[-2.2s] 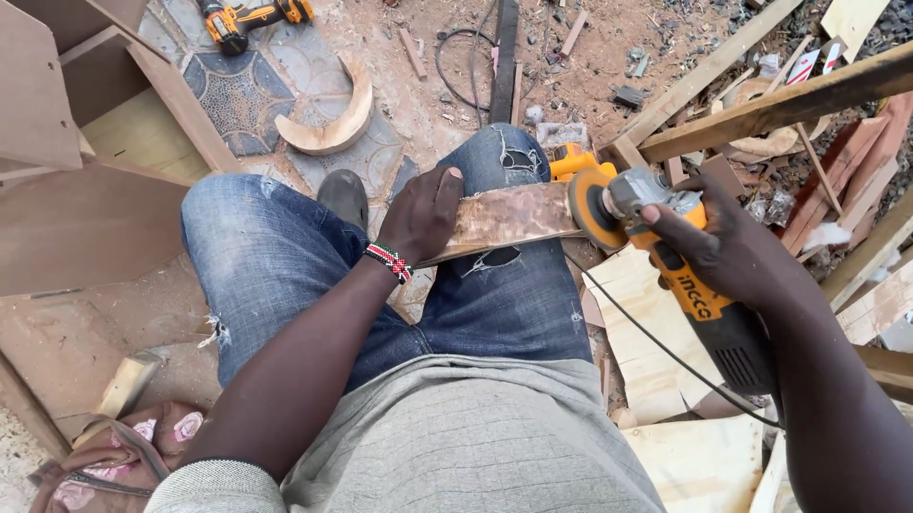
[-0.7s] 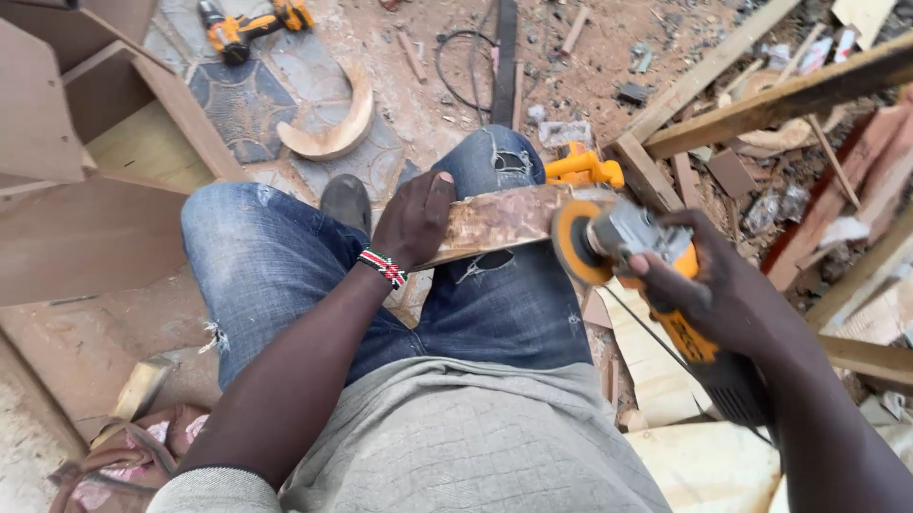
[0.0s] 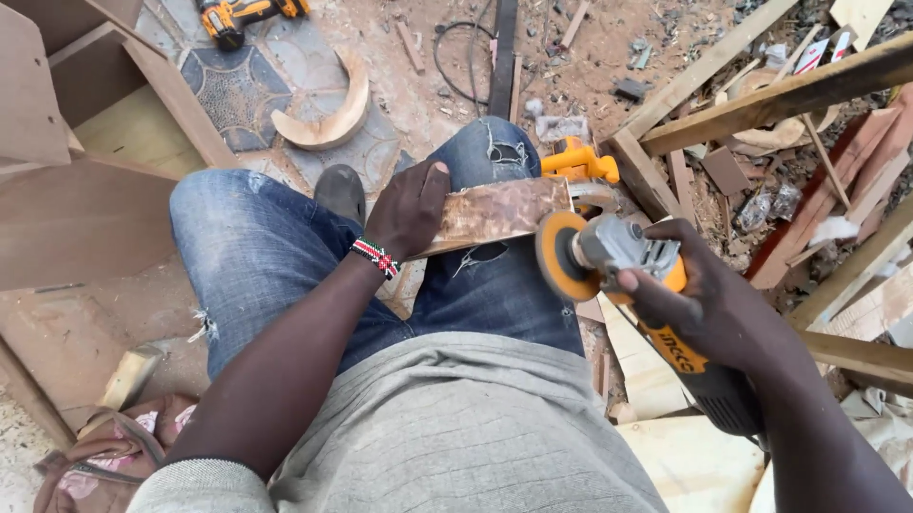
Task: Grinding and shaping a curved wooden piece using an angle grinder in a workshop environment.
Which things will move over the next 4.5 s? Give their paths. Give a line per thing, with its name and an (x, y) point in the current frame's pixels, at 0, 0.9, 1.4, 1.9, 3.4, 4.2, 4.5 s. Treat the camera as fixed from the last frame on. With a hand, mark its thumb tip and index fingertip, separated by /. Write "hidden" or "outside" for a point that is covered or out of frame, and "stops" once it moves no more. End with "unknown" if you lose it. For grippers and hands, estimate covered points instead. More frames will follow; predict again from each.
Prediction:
orange INGCO angle grinder: (662, 316) (661, 271) (678, 283) (678, 297) (655, 278) (644, 295) (640, 288)
curved wooden piece with blue markings: (478, 217) (483, 216) (482, 214) (477, 214) (478, 263) (365, 411) (365, 411)
left hand: (433, 184)/(436, 197) (451, 165)/(449, 196) (446, 176)/(446, 193) (443, 183)/(444, 180) (491, 226)/(476, 231) outside/(536, 503) outside
right hand: (623, 281)/(639, 248) (615, 268)/(658, 220) (635, 242)/(670, 215) (677, 244)/(689, 231) (680, 240)/(702, 236) (662, 248)/(636, 257) (659, 246)/(629, 256)

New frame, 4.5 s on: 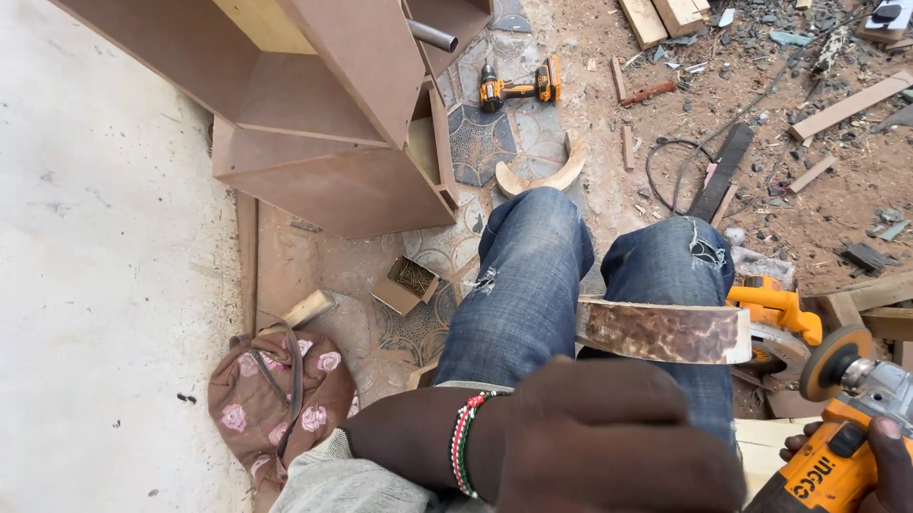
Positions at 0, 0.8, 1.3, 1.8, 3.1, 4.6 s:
orange INGCO angle grinder: (835, 453) hidden hidden outside (815, 448) (786, 445)
curved wooden piece with blue markings: (662, 332) (646, 343) (623, 217) (664, 301) (636, 303) (634, 308)
left hand: (722, 505)/(683, 502) (682, 350)/(640, 324) (658, 226)/(654, 200) (713, 352)/(713, 267) (719, 353)/(713, 293) (689, 358)/(704, 293)

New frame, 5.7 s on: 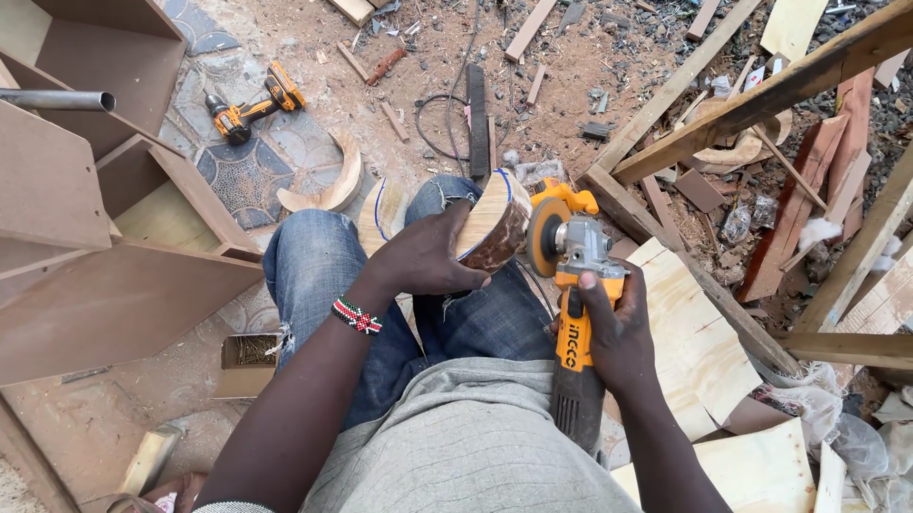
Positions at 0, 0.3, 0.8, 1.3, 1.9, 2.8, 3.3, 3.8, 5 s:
orange INGCO angle grinder: (578, 311) (578, 311) (575, 316) (571, 317) (577, 316) (574, 321) (573, 324) (583, 332) (605, 334)
curved wooden piece with blue markings: (449, 249) (450, 250) (450, 254) (450, 255) (450, 256) (431, 273) (425, 274) (424, 275) (432, 278)
left hand: (485, 281)/(473, 221) (485, 279)/(477, 219) (476, 192)/(483, 209) (465, 178)/(482, 204) (469, 177)/(482, 205) (472, 228)/(473, 240) (463, 229)/(468, 258) (465, 237)/(471, 265) (469, 254)/(492, 255)
right hand: (589, 278)/(596, 266) (585, 279)/(595, 266) (576, 280)/(597, 261) (562, 287)/(596, 259) (582, 279)/(600, 263) (576, 293)/(597, 259) (579, 292)/(591, 261) (582, 293)/(589, 263) (602, 284)/(600, 268)

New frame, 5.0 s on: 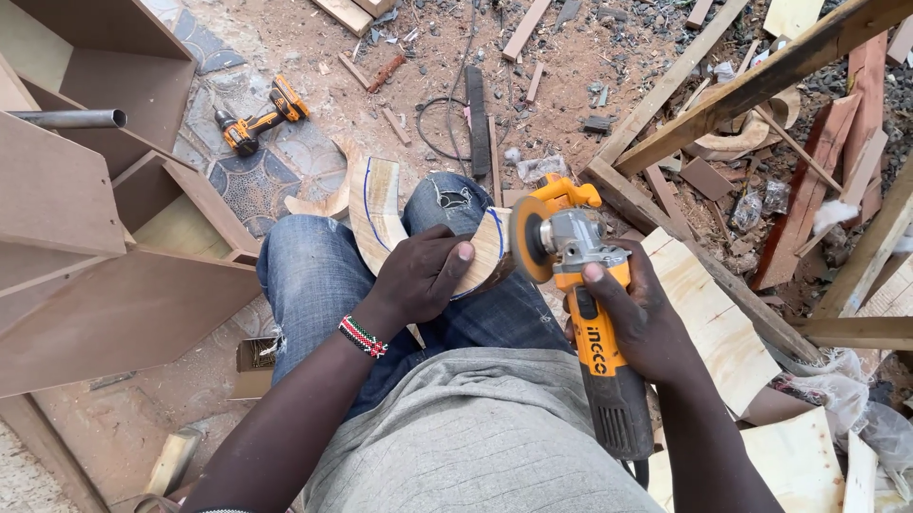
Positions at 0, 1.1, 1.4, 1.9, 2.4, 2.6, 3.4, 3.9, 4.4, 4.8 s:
orange INGCO angle grinder: (592, 316) (623, 282) (616, 295) (619, 304) (624, 305) (618, 300) (625, 284) (621, 291) (621, 294) (615, 305)
left hand: (459, 246)/(484, 247) (466, 245)/(488, 239) (464, 244)/(489, 238) (464, 243)/(486, 239) (464, 243)/(487, 239) (467, 244)/(490, 239) (473, 246)/(455, 269) stops
right hand: (585, 266)/(586, 252) (598, 226)/(594, 227) (596, 242)/(595, 227) (588, 257)/(591, 239) (595, 262)/(598, 245) (593, 257)/(597, 235) (604, 232)/(603, 225) (604, 240)/(605, 229) (604, 245)/(606, 233) (598, 263)/(599, 235)

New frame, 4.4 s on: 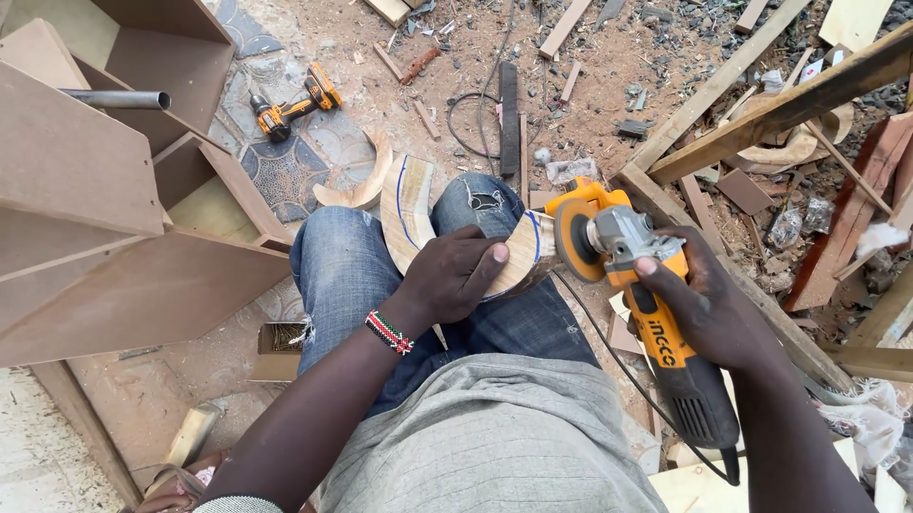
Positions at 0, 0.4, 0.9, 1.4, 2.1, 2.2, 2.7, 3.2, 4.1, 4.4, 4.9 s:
orange INGCO angle grinder: (653, 313) (646, 324) (634, 320) (639, 318) (645, 311) (647, 311) (647, 303) (647, 317) (620, 315) (621, 326) (615, 327)
left hand: (502, 252)/(481, 275) (498, 251)/(476, 275) (487, 248)/(511, 252) (489, 248)/(514, 248) (495, 248)/(504, 255) (501, 251)/(477, 273) (502, 250)/(477, 273) (494, 235)/(502, 255) (494, 216)/(491, 255) (494, 211)/(496, 252) (495, 209)/(497, 244)
right hand: (640, 262)/(641, 248) (632, 280)/(634, 250) (618, 283)/(618, 254) (625, 286)/(625, 266) (625, 267)/(627, 240) (629, 261)/(631, 236) (636, 251)/(632, 236) (628, 278)/(629, 262) (606, 282)/(621, 245) (604, 299)/(618, 267) (611, 294)/(623, 262)

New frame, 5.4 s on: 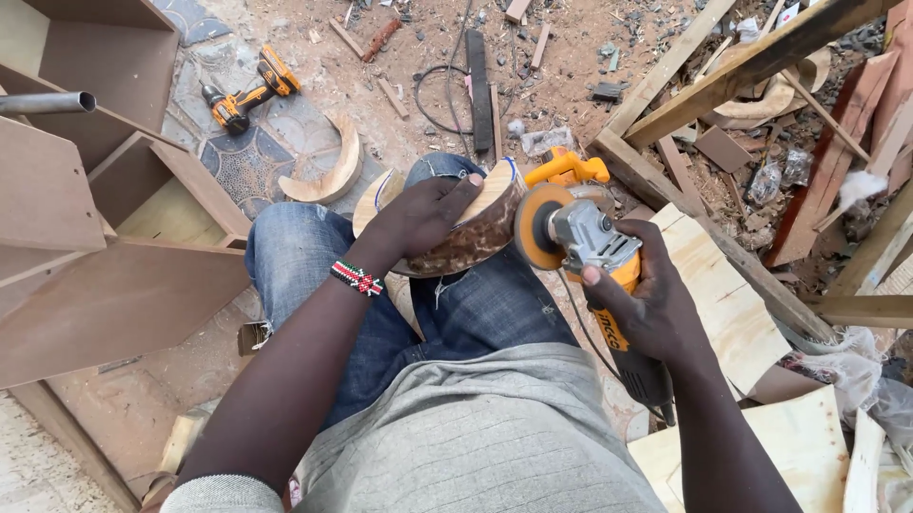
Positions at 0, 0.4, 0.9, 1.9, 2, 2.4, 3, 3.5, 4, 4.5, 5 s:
orange INGCO angle grinder: (605, 292) (598, 298) (598, 294) (605, 268) (610, 278) (614, 275) (630, 311) (641, 337) (635, 347) (646, 343) (672, 324)
curved wooden piece with blue markings: (444, 241) (445, 239) (442, 238) (444, 239) (446, 241) (444, 240) (452, 239) (445, 218) (455, 221) (442, 225) (471, 218)
left hand: (472, 173)/(475, 219) (478, 173)/(479, 201) (479, 168)/(475, 209) (483, 171)/(481, 212) (478, 184)/(485, 204) (474, 167)/(481, 200) (459, 207)/(479, 191) (525, 184)/(494, 162) (482, 234)/(447, 174) (404, 268)/(395, 200) (458, 257)/(451, 194)
right hand: (586, 274)/(612, 230) (566, 292)/(596, 242) (572, 286)/(600, 234) (591, 239)/(603, 209) (600, 247)/(605, 220) (600, 235)/(594, 217) (625, 261)/(621, 260) (653, 292)/(641, 295) (649, 300)/(619, 314) (671, 297)/(627, 311) (691, 274)/(671, 284)

